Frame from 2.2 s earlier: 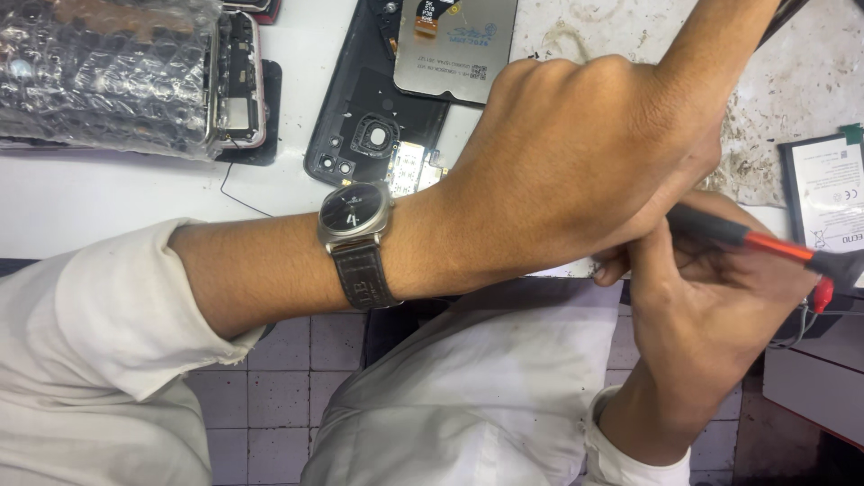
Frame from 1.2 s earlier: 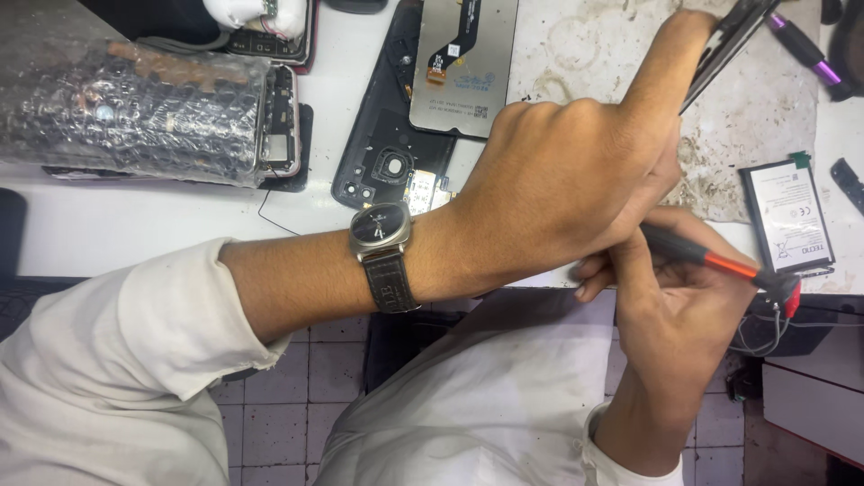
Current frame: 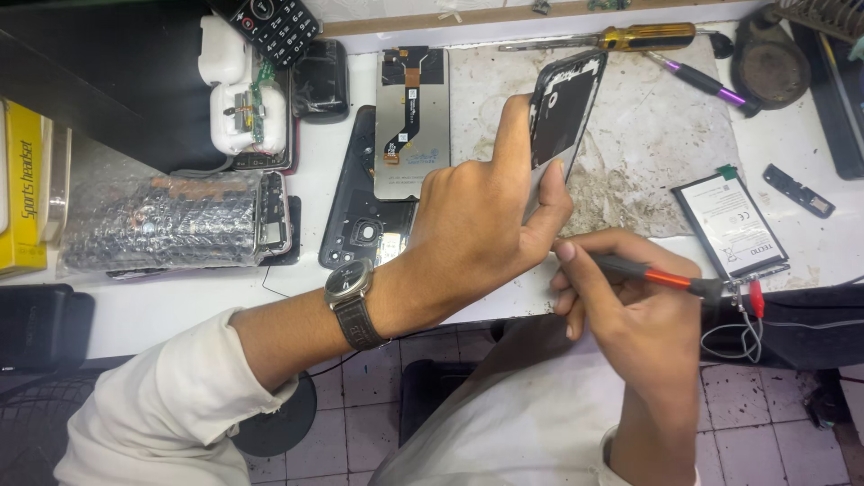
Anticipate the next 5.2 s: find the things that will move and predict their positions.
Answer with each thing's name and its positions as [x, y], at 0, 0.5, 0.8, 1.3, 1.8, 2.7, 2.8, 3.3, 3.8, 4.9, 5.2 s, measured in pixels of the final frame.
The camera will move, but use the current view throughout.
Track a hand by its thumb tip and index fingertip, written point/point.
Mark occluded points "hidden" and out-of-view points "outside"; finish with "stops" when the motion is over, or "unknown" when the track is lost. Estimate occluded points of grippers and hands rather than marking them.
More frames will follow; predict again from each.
black smartphone frame: [552, 146] [539, 142] [537, 142] [536, 145] [532, 143] [536, 147] [536, 147] [534, 147] [541, 143] [529, 145] [528, 140]
red and black precision screwdriver: [639, 271] [614, 277] [606, 286] [593, 300] [605, 278] [602, 287] [597, 289] [599, 275] [603, 280] [601, 277] [594, 288]
left hand: [555, 174]/[525, 101] [543, 174]/[516, 101] [541, 169]/[517, 96] [537, 173]/[516, 102] [537, 175]/[513, 99] [540, 173]/[512, 97] [539, 175]/[512, 93] [541, 175]/[513, 90] [545, 174]/[519, 90] [531, 176]/[503, 99] [527, 178]/[502, 105]
right hand: [563, 247]/[557, 249] [558, 255]/[550, 243] [547, 249]/[538, 254] [532, 267]/[526, 274] [554, 243]/[552, 248] [551, 246]/[550, 250] [546, 243]/[548, 248] [537, 259]/[536, 259] [544, 246]/[545, 247] stops

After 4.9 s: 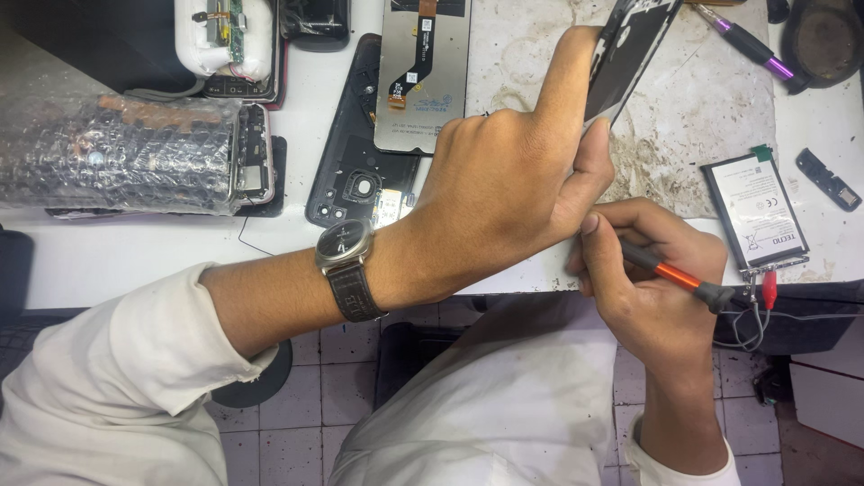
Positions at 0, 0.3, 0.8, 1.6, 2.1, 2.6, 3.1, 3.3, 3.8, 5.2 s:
black smartphone frame: [606, 100] [608, 94] [606, 98] [599, 98] [602, 97] [596, 89] [594, 81] [599, 75] [594, 77] [580, 90]
red and black precision screwdriver: [649, 263] [643, 276] [651, 257] [646, 283] [648, 297] [637, 281] [630, 282] [639, 275] [635, 273] [606, 203]
left hand: [600, 139]/[585, 37] [596, 141]/[583, 44] [604, 138]/[591, 33] [590, 139]/[572, 34] [595, 133]/[576, 22] [583, 131]/[565, 23] [585, 121]/[562, 5] [574, 123]/outside [579, 122]/outside [574, 117]/outside
right hand: [586, 221]/[579, 227] [585, 219]/[586, 222] [586, 217]/[577, 228] [590, 226]/[586, 225] [589, 224]/[580, 225] [575, 232]/[574, 231] [576, 226]/[574, 228] [579, 223]/[572, 227] [578, 224]/[570, 232] [557, 240]/[554, 224]

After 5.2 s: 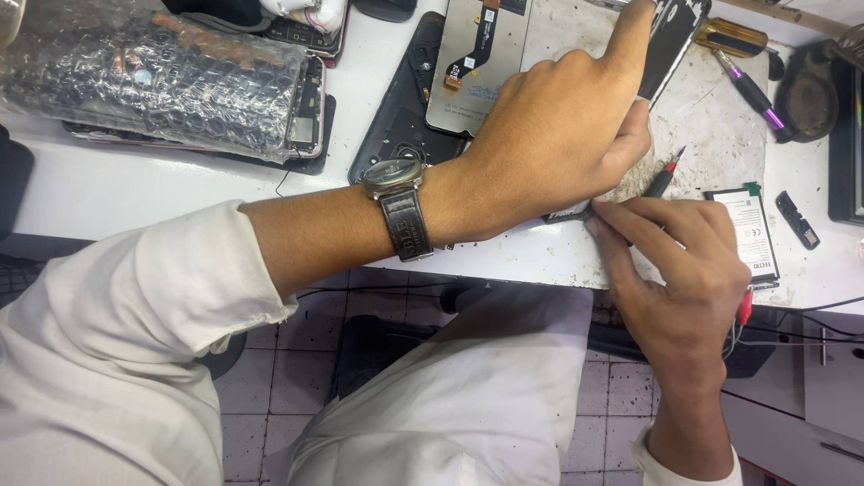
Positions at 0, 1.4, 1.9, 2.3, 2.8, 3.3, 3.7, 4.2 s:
black smartphone frame: [651, 86] [658, 77] [662, 82] [661, 80] [663, 83] [662, 85] [672, 88] [660, 79]
red and black precision screwdriver: [656, 189] [656, 189] [633, 233] [689, 205] [680, 193] [684, 198] [689, 172] [672, 190]
left hand: [637, 112]/outside [639, 109]/outside [633, 113]/outside [637, 116]/[643, 3] [637, 120]/[645, 0] [645, 119]/outside [644, 122]/outside [636, 118]/outside
right hand: [603, 224]/[608, 206] [750, 273]/[739, 283] [640, 242]/[648, 221] [712, 201]/[738, 207] [659, 197]/[750, 174] [675, 199]/[782, 176] [678, 179]/[756, 145] [668, 195]/[753, 170]

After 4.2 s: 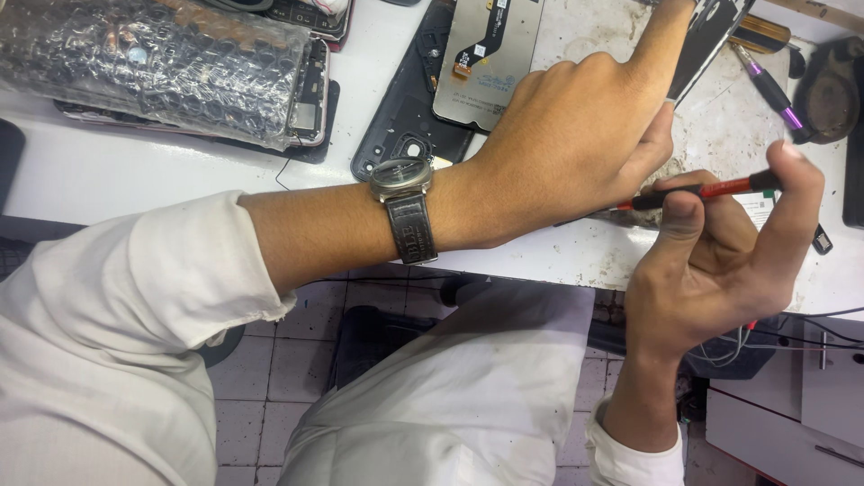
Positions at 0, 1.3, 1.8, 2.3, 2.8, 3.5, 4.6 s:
black smartphone frame: [684, 76] [684, 79] [681, 84] [679, 86] [678, 80] [707, 85] [694, 88]
red and black precision screwdriver: [691, 193] [697, 199] [701, 178] [661, 191] [711, 195] [723, 206] [724, 221]
left hand: [657, 116]/outside [648, 117]/outside [654, 114]/outside [658, 123]/outside [663, 115]/outside [682, 117]/outside [691, 116]/outside
right hand: [688, 198]/[780, 174] [690, 195]/[782, 179] [686, 185]/[763, 151] [689, 181]/[761, 142] [718, 194]/[800, 169] [736, 208]/[823, 185] [753, 202]/[807, 179]

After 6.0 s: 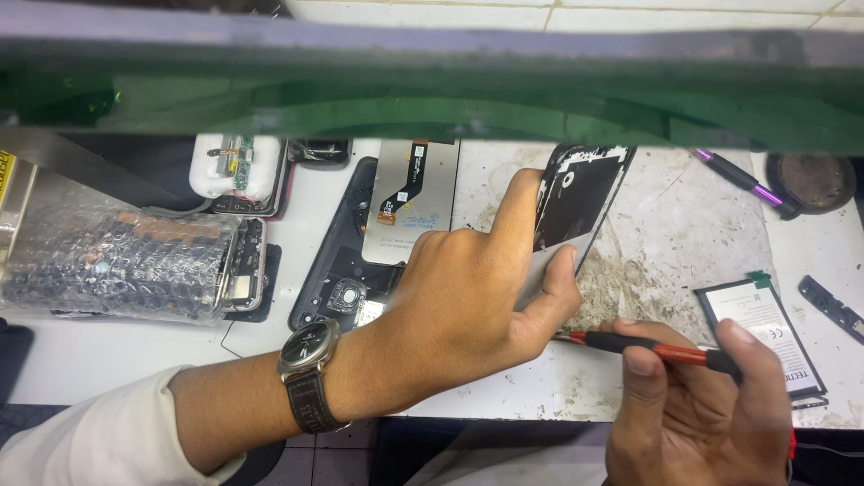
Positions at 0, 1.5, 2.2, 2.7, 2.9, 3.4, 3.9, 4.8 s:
black smartphone frame: [559, 238] [571, 248] [572, 250] [578, 252] [574, 254] [580, 256] [574, 255] [558, 245]
red and black precision screwdriver: [645, 348] [644, 350] [643, 385] [653, 364] [655, 351] [661, 350] [652, 356] [602, 476]
left hand: [567, 274]/[536, 191] [583, 278]/[546, 191] [584, 276]/[545, 188] [589, 277]/[551, 189] [592, 280]/[559, 194] [592, 281]/[556, 194] [589, 280]/[556, 195] [571, 278]/[543, 183]
right hand: [646, 357]/[741, 326] [652, 347]/[724, 332] [640, 364]/[712, 331] [658, 358]/[726, 332] [666, 346]/[735, 332] [662, 346]/[726, 328] [661, 346]/[724, 329] outside

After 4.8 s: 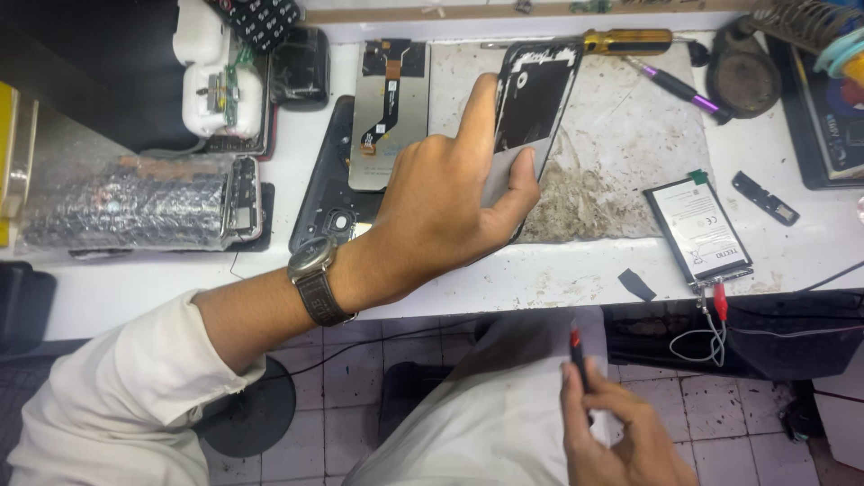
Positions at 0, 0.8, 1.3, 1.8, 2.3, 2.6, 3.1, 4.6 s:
black smartphone frame: [517, 142] [525, 153] [517, 161] [519, 157] [532, 159] [536, 161] [534, 162] [542, 165]
red and black precision screwdriver: [581, 367] [573, 386] [596, 361] [606, 254] [613, 254] [613, 255] [598, 242] [575, 221]
left hand: [530, 171]/[499, 84] [527, 173]/[498, 87] [528, 173]/[506, 99] [534, 174]/[504, 94] [545, 181]/[517, 103] [550, 179]/[522, 111] [545, 179]/[516, 114] [547, 193]/[533, 126]
right hand: [570, 379]/[592, 396] [542, 349]/[553, 341] [581, 375]/[590, 358] [641, 248]/[680, 224] [644, 242]/[677, 226] [647, 244]/[677, 226] [588, 247]/[649, 208] [554, 208]/[615, 166]

